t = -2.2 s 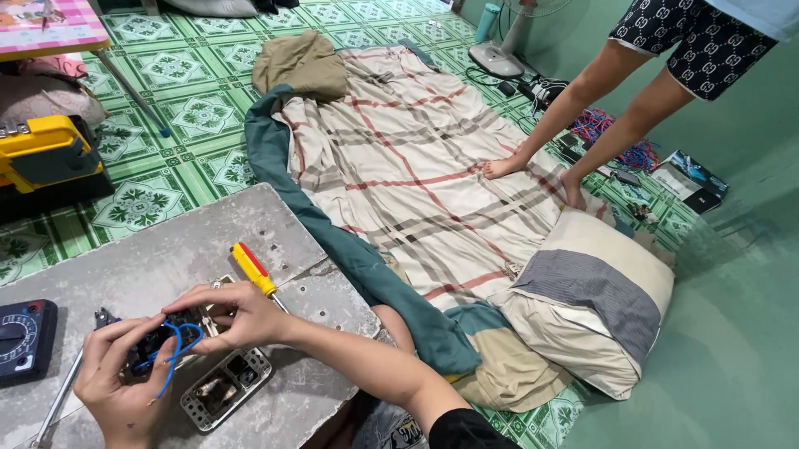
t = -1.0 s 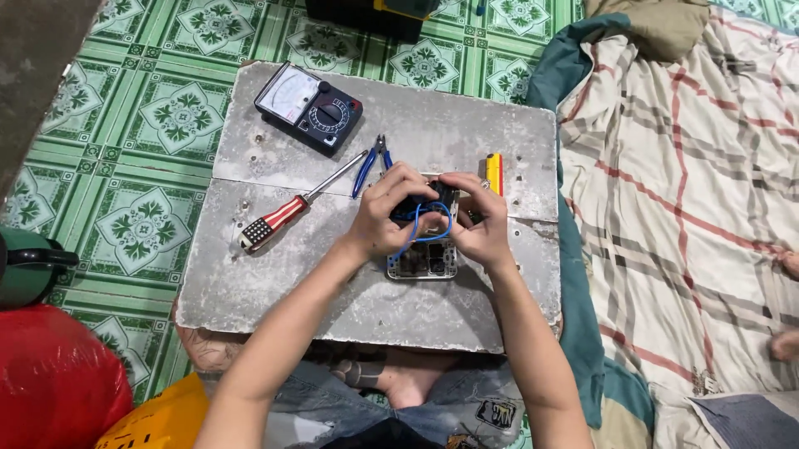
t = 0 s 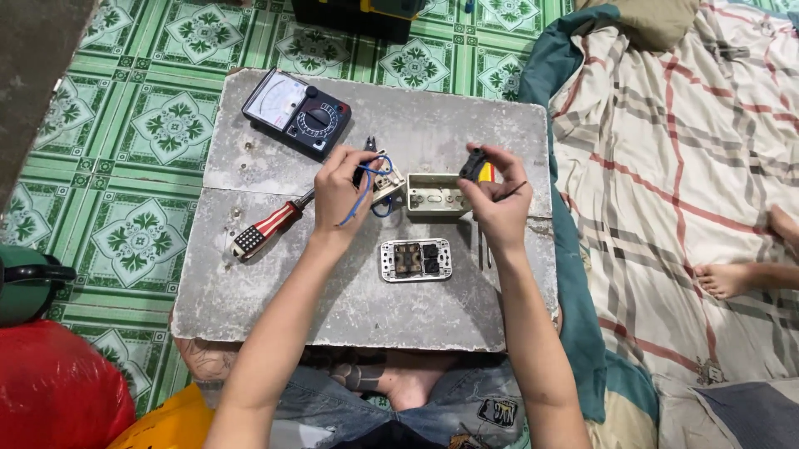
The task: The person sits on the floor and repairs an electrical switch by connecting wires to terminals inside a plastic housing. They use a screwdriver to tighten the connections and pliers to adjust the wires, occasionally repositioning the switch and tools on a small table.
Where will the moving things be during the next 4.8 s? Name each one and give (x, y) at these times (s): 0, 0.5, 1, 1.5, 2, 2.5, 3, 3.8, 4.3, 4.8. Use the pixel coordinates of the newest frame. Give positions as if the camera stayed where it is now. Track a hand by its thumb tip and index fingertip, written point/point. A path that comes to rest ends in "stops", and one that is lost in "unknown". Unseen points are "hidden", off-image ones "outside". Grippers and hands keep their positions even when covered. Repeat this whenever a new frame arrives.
small black switch module: (473, 165) (458, 173) (480, 162) (466, 167) stops
short blue wire: hidden (411, 168) (411, 168) (411, 168) (411, 168) (430, 160) (423, 175) (470, 150) (462, 159) (465, 157)
curved blue wire: (360, 200) (390, 213) (397, 217) (398, 218) (398, 215) (389, 200) (389, 196) (406, 206) (395, 183) (419, 182)
left hand: (378, 157)/(377, 158) (385, 180)/(378, 175) (383, 188)/(378, 176) (382, 190)/(383, 179) (394, 191)/(390, 187) (400, 170)/(404, 174) (399, 172)/(400, 175) (377, 176)/(376, 169) (382, 162)/(383, 155) (390, 191)/(397, 177)
right hand: (461, 181)/(486, 146) (445, 193)/(463, 157) (474, 175)/(491, 149) (469, 183)/(471, 156) (484, 187)/(484, 156) (444, 181)/(447, 156) (438, 185)/(446, 173) (484, 167)/(480, 153) (473, 169)/(468, 158) (467, 177)/(457, 170)

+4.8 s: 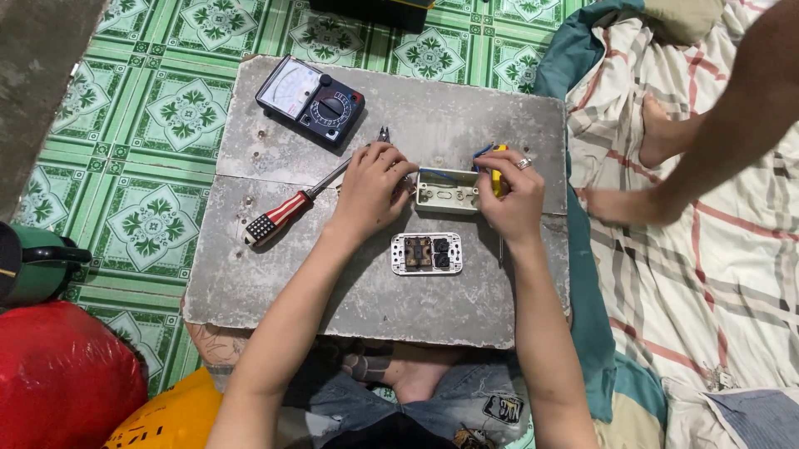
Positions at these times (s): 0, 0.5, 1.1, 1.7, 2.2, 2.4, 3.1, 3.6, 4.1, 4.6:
cream switch plate with black modules and blue wires: hidden hidden (391, 178) (395, 182) (392, 188) (391, 189) (407, 153) (384, 139) (395, 147) (408, 161)
curved blue wire: (434, 176) (433, 177) (465, 138) (456, 151) stops
small green screwdriver: hidden hidden hidden hidden hidden hidden (520, 153) (505, 155) (503, 165) (511, 159)
left hand: (405, 185)/(412, 171) (410, 182)/(416, 170) (416, 169)/(412, 151) (386, 173)/(383, 173) (412, 215)/(384, 170) (396, 224)/(377, 174) (423, 175)/(401, 141) (399, 154)/(377, 138) (400, 177)/(389, 133) (416, 184)/(404, 142)
right hand: (484, 171)/(474, 164) (502, 171)/(487, 157) (500, 157)/(498, 152) (497, 160)/(497, 176) (494, 159)/(496, 178) (495, 160)/(497, 177) (514, 162)/(517, 129) (495, 153)/(490, 142) (480, 159)/(492, 151) (510, 152)/(503, 146)

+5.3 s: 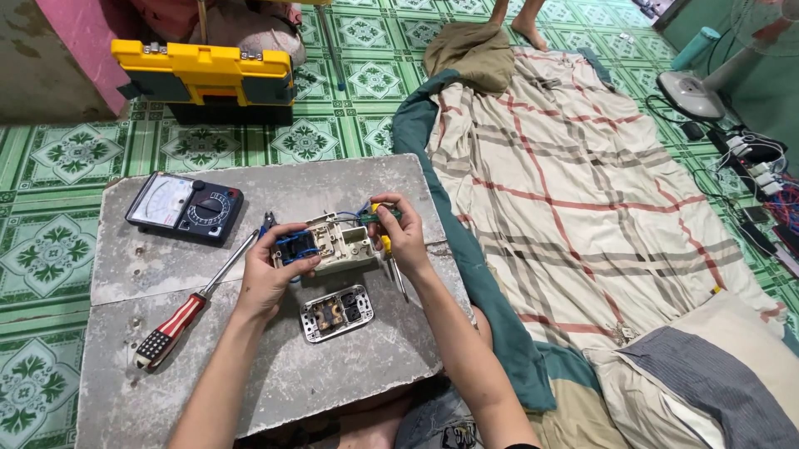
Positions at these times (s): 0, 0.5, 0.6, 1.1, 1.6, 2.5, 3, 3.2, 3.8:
cream switch plate with black modules and blue wires: (312, 244) (314, 244) (316, 244) (322, 244) (320, 246) (324, 248) stops
small green screwdriver: (372, 218) (378, 218) (377, 218) (336, 232) (305, 239) (293, 245) (297, 244) (307, 241) (290, 245)
left hand: (322, 260)/(304, 225) (323, 261)/(307, 226) (323, 261)/(306, 226) (333, 268)/(313, 230) (336, 268)/(319, 230) (334, 267)/(322, 233) stops
right hand: (381, 208)/(374, 200) (375, 212)/(367, 203) (375, 214)/(366, 205) (372, 217)/(365, 205) (371, 218)/(362, 211) (369, 218)/(360, 214) (370, 223)/(358, 211) (376, 216)/(364, 208) (373, 215)/(361, 207)

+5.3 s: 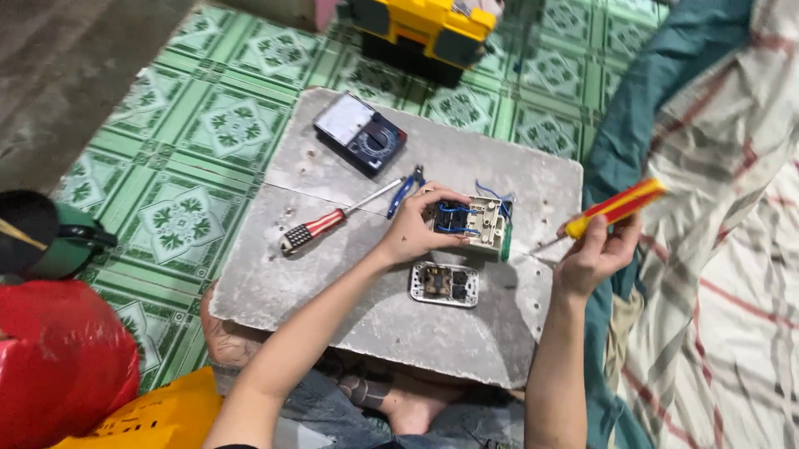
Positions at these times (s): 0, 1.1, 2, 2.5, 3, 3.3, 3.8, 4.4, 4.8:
cream switch plate with black modules and blue wires: (468, 222) (466, 220) (466, 226) (446, 208) (437, 258) (442, 276) (448, 272) (460, 263) (460, 263)
yellow and red screwdriver: (612, 210) (529, 182) (481, 153) (620, 192) (500, 310) (545, 298) (571, 296) (582, 336) (571, 315)
white socket plate with dark terminals: (444, 283) (444, 283) (444, 283) (444, 283) (469, 296) (501, 288) (495, 294) stops
left hand: (470, 245)/(469, 202) (472, 235)/(473, 198) (476, 241)/(473, 203) (445, 243)/(446, 192) (434, 284)/(443, 244) (434, 302)/(449, 253) (519, 286)/(514, 286) (500, 310)/(506, 314) (498, 303)/(502, 301)
right hand: (604, 213)/(630, 198) (494, 201)/(557, 172) (479, 180)/(498, 147) (605, 209)/(627, 188) (500, 332)/(491, 305) (530, 314)/(532, 294) (488, 301)/(505, 280) (491, 327)/(509, 315) (489, 317)/(505, 303)

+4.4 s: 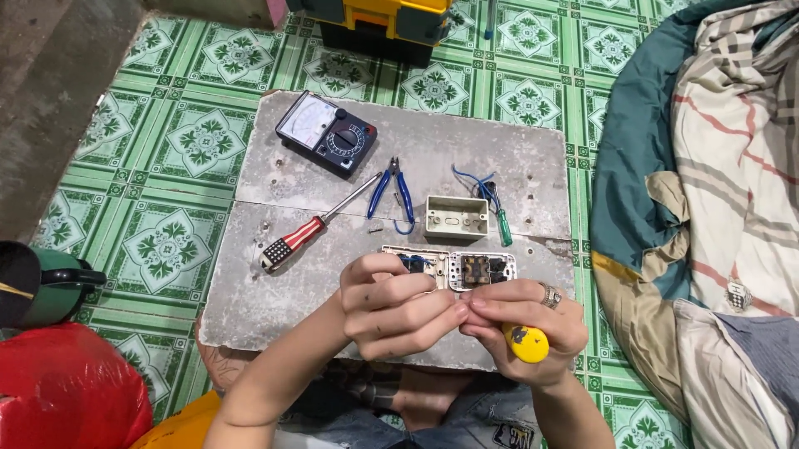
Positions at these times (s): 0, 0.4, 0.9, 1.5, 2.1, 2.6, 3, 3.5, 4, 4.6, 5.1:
yellow and red screwdriver: (527, 343) (522, 319) (503, 237) (479, 233) (448, 218) (454, 221) (464, 218) (453, 209) (457, 214) (453, 209) (441, 211)
left hand: (462, 308)/(469, 311) (465, 297)/(468, 294) (410, 311)/(416, 254) (415, 283)/(421, 254) (417, 282)/(421, 251) (414, 283)/(416, 251) (412, 281)/(415, 250) stops
right hand: (462, 322)/(477, 308) (460, 310)/(473, 295) (501, 236)/(484, 240) (482, 231)/(462, 231) (454, 225)/(437, 209) (472, 216)/(450, 194) (509, 214)/(457, 189) (424, 241)/(427, 212) (423, 245)/(432, 229) (422, 245)/(424, 225) (420, 249)/(417, 227)

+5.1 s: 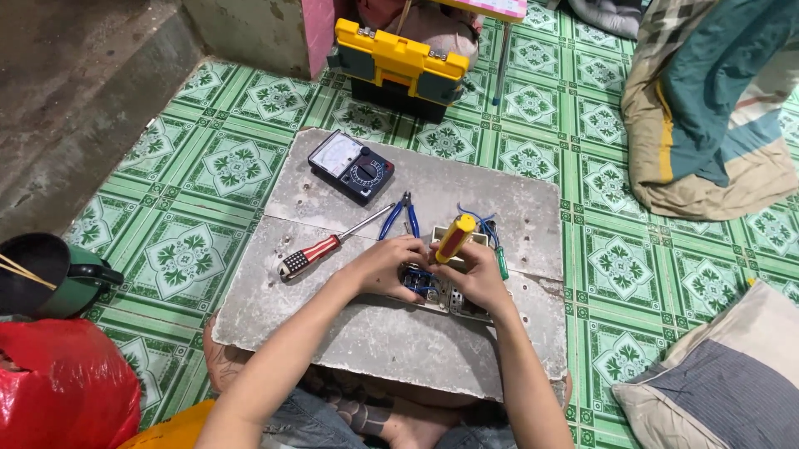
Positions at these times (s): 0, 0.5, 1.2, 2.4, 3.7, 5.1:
yellow and red screwdriver: (454, 238) (446, 233) (460, 240) (462, 243) (472, 254) (457, 245)

